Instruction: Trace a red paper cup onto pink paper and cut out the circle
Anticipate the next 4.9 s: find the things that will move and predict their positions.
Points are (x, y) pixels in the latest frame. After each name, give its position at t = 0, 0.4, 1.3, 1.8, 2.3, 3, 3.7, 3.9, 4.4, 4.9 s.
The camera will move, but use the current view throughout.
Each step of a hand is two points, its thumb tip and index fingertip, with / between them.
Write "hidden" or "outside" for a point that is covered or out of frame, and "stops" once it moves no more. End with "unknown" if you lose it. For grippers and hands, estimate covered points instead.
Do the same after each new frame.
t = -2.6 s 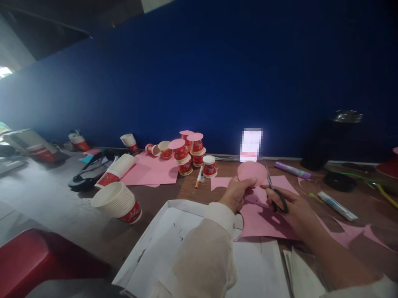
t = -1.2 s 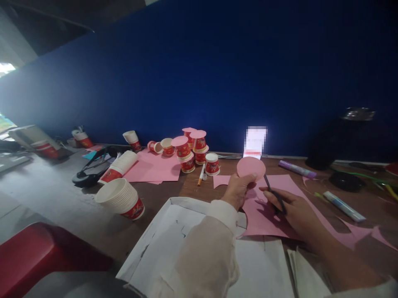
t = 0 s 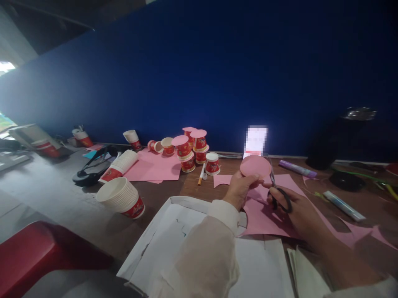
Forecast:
pink paper circle: (256, 167) (255, 168) (254, 169) (254, 169) (254, 169) (252, 170) (250, 169) (250, 169) (247, 168) (246, 168)
left hand: (262, 174)/(256, 170) (262, 173)/(256, 170) (262, 174)/(256, 171) (263, 175)/(257, 172) (263, 175)/(256, 172) (261, 172)/(255, 172) (257, 169)/(252, 170) (256, 170)/(251, 170) (255, 169)/(249, 169) (253, 168)/(249, 168)

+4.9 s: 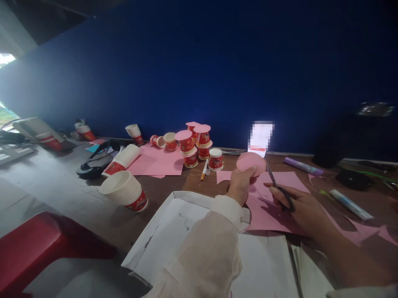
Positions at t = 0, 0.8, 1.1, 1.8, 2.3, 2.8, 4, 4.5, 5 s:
pink paper circle: (251, 164) (250, 164) (249, 163) (247, 163) (247, 163) (248, 163) (258, 166) stops
left hand: (259, 164)/(254, 165) (258, 163)/(252, 164) (256, 162)/(251, 164) (253, 162)/(249, 164) (253, 162)/(248, 165) (255, 164)/(250, 165) (266, 170)/(259, 167) (267, 170)/(260, 167) unknown

